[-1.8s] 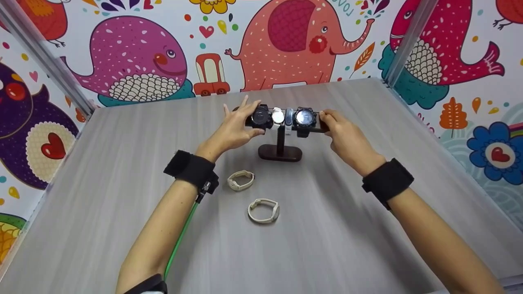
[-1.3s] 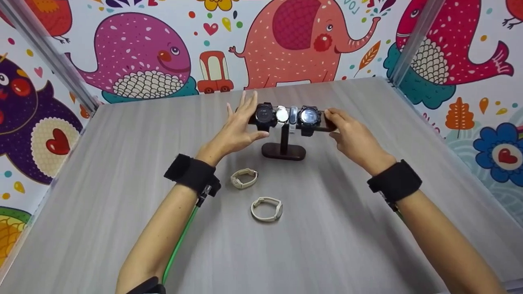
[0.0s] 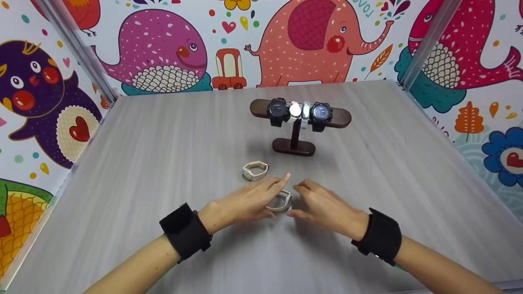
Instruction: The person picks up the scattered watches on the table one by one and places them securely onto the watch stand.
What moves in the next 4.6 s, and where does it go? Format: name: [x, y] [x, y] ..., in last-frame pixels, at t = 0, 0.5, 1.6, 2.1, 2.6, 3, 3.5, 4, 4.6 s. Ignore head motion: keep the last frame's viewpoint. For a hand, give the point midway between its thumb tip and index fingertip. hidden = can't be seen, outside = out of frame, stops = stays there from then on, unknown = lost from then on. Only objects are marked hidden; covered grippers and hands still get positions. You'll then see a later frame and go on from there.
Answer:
cream watch with white dial: [279, 201] [282, 201] [290, 183] [313, 173] [341, 155] [355, 142] [362, 127] [361, 113] [351, 116]
left hand: [283, 200] [281, 206] [287, 196] [271, 145] [259, 120] [260, 115] [261, 114] [265, 114] [264, 110]
right hand: [291, 204] [287, 209] [292, 189] [317, 178] [344, 159] [357, 146] [364, 132] [360, 119] [347, 123]

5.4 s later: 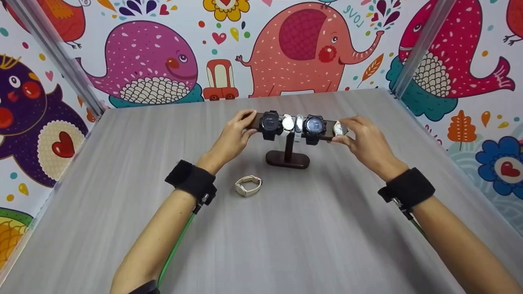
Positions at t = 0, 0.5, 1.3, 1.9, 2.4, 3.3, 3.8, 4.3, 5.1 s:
left hand: [257, 124] [257, 124] [257, 124] [258, 128] [256, 165] [248, 211] [245, 217] [247, 223] [242, 224]
right hand: [335, 136] [331, 136] [327, 136] [329, 131] [302, 151] [253, 194] [244, 207] [243, 219] [252, 216]

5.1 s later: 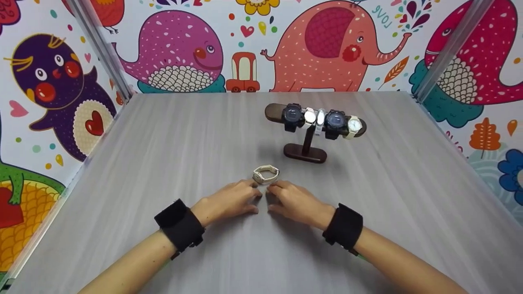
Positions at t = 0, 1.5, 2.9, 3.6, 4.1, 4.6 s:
cream watch with yellowish dial: [266, 174] [260, 176] [270, 156] [277, 152] [262, 121] [254, 113]
left hand: [258, 210] [252, 214] [269, 160] [276, 154] [266, 123] [255, 112]
right hand: [268, 203] [259, 184] [272, 166] [282, 163] [319, 148] [353, 135]

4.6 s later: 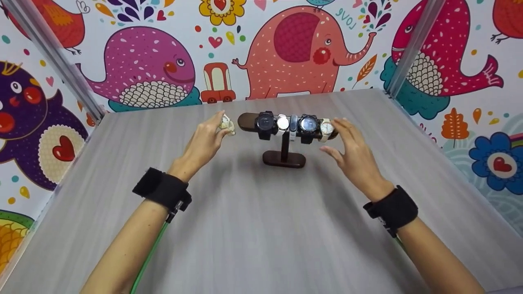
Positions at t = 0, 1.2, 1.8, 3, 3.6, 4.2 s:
cream watch with yellowish dial: [226, 125] [238, 122] [240, 121] [248, 121] stops
left hand: [228, 124] [240, 125] [244, 121] [253, 123] stops

